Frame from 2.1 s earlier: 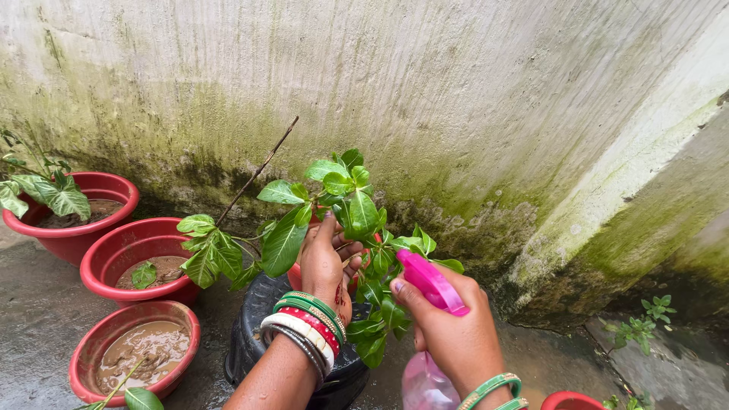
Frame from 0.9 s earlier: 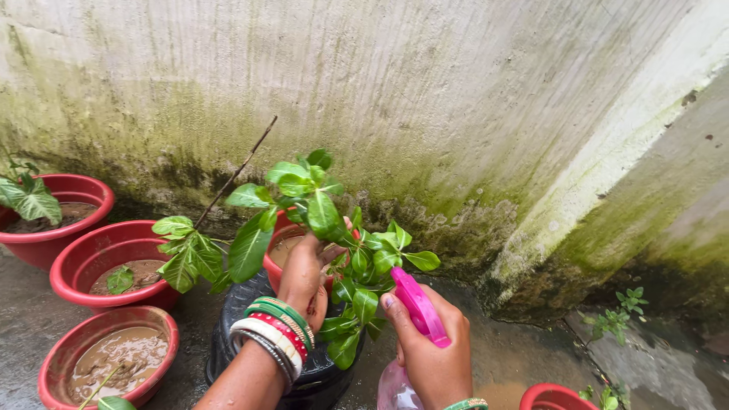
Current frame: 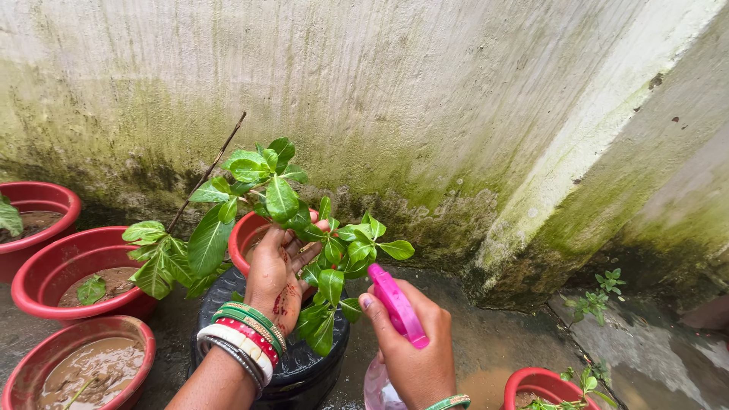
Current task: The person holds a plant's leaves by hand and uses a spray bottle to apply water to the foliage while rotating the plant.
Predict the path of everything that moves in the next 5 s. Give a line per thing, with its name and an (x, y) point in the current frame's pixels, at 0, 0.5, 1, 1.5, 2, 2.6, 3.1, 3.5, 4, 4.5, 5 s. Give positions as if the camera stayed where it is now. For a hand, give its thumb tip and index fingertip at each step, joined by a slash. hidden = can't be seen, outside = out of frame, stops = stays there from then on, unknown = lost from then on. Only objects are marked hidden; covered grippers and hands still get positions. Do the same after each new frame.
pink spray bottle: (395, 337) (386, 337) (387, 339) (391, 338) (388, 342) (382, 345) (378, 345) (375, 347) (374, 347) (385, 344) (380, 345)
left hand: (281, 218)/(314, 216) (285, 224)/(311, 224) (285, 224)/(311, 224) (286, 225)/(306, 221) (256, 206)/(288, 199) (255, 204)/(287, 199) (280, 221)/(292, 195) (277, 217)/(287, 200) (273, 213)/(287, 205) (272, 213)/(292, 209) (271, 213)/(294, 212)
right hand: (363, 298)/(371, 289) (352, 308)/(359, 295) (356, 306)/(363, 292) (360, 302)/(366, 292) (355, 311)/(361, 296) (346, 316)/(353, 300) (342, 318)/(348, 300) (338, 321)/(344, 304) (340, 320)/(345, 302) (353, 310)/(359, 295) (345, 320)/(348, 305)

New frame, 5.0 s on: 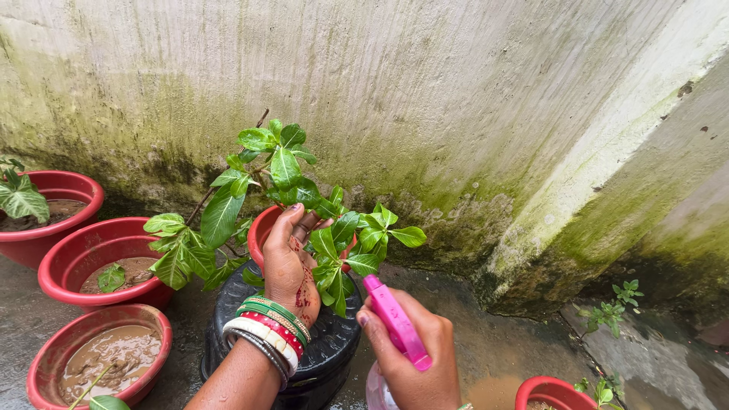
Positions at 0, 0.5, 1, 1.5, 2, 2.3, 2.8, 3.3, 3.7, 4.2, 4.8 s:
right hand: (364, 316)/(366, 301) (376, 318)/(379, 283) (376, 308)/(380, 283) (358, 315)/(362, 308) (367, 312)/(371, 293) (357, 316)/(361, 311) (363, 313)/(365, 293) (367, 312)/(371, 293) (361, 317)/(362, 301) (376, 309)/(380, 287) (369, 311)/(372, 292)

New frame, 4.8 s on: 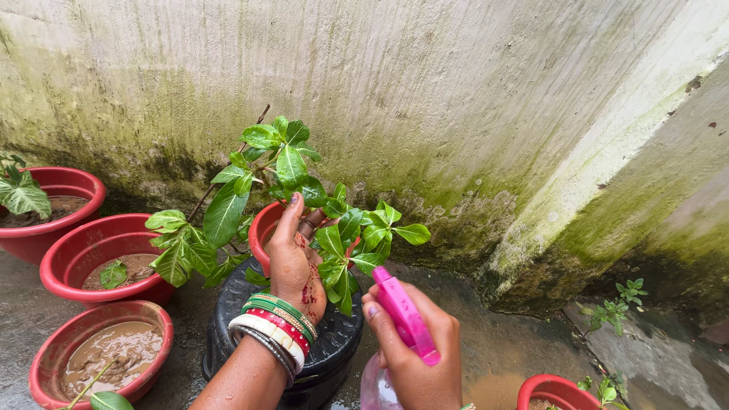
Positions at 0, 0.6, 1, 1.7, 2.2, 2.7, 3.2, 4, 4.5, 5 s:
pink spray bottle: (401, 339) (397, 341) (398, 342) (397, 343) (406, 340) (411, 339) (406, 341) (405, 340) (434, 338) (438, 335)
left hand: (294, 197)/(317, 202) (295, 195)/(314, 200) (292, 195)/(311, 198) (294, 196)/(313, 199) (292, 195)/(317, 201) (293, 195)/(315, 201) (294, 194)/(316, 199) (294, 196)/(315, 205) (311, 216)/(318, 213) (385, 226)/(379, 208)
right hand: (371, 307)/(375, 289) (365, 309)/(369, 286) (362, 310)/(365, 299) (360, 311)/(362, 297) (376, 307)/(381, 284) (385, 300)/(388, 281) (372, 306)/(376, 295) (367, 307)/(371, 297) (406, 296)/(408, 293) (418, 287)/(421, 284)

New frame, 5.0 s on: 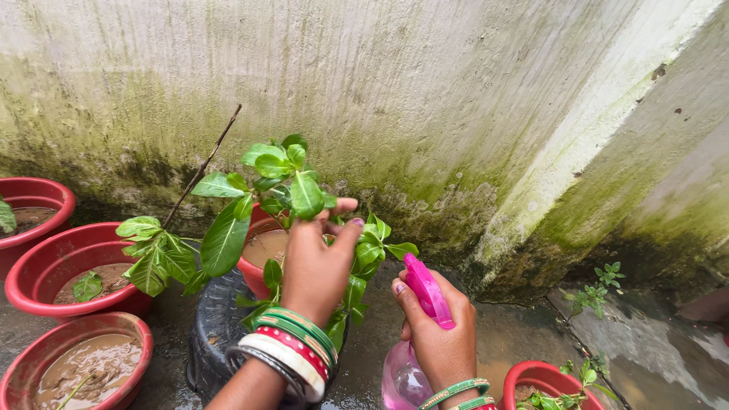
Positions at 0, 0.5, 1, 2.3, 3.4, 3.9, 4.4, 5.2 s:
leafy plant in red pot: (285, 228) (283, 230) (277, 234) (275, 234) (276, 237) (278, 239) (270, 228) (272, 230)
left hand: (360, 224)/(353, 206) (370, 237)/(357, 226) (351, 236)/(338, 228) (341, 240)/(343, 234) (344, 236)/(351, 232) (348, 237)/(355, 234) (325, 219)/(339, 217) (330, 223)/(341, 224)
right hand: (396, 284)/(400, 280) (399, 283)/(403, 279) (377, 292)/(381, 286) (380, 292)/(383, 288) (381, 293)/(385, 285) (377, 294)/(380, 291) (376, 291)/(377, 283) (371, 292)/(373, 286)

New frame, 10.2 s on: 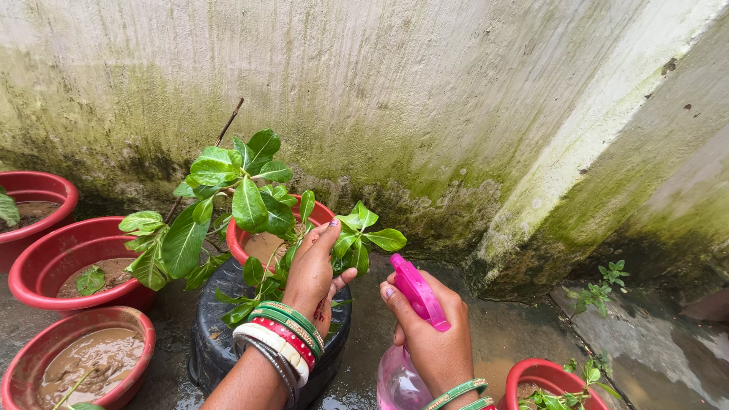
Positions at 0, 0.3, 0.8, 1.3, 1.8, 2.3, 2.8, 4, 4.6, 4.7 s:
right hand: (384, 289)/(387, 286) (384, 286)/(386, 286) (384, 287)/(387, 289) (380, 291)/(383, 286) (380, 290)/(381, 284) (381, 289)/(383, 281) (378, 290)/(382, 285) (377, 290)/(379, 287) (367, 297)/(371, 290) (363, 302)/(367, 296)

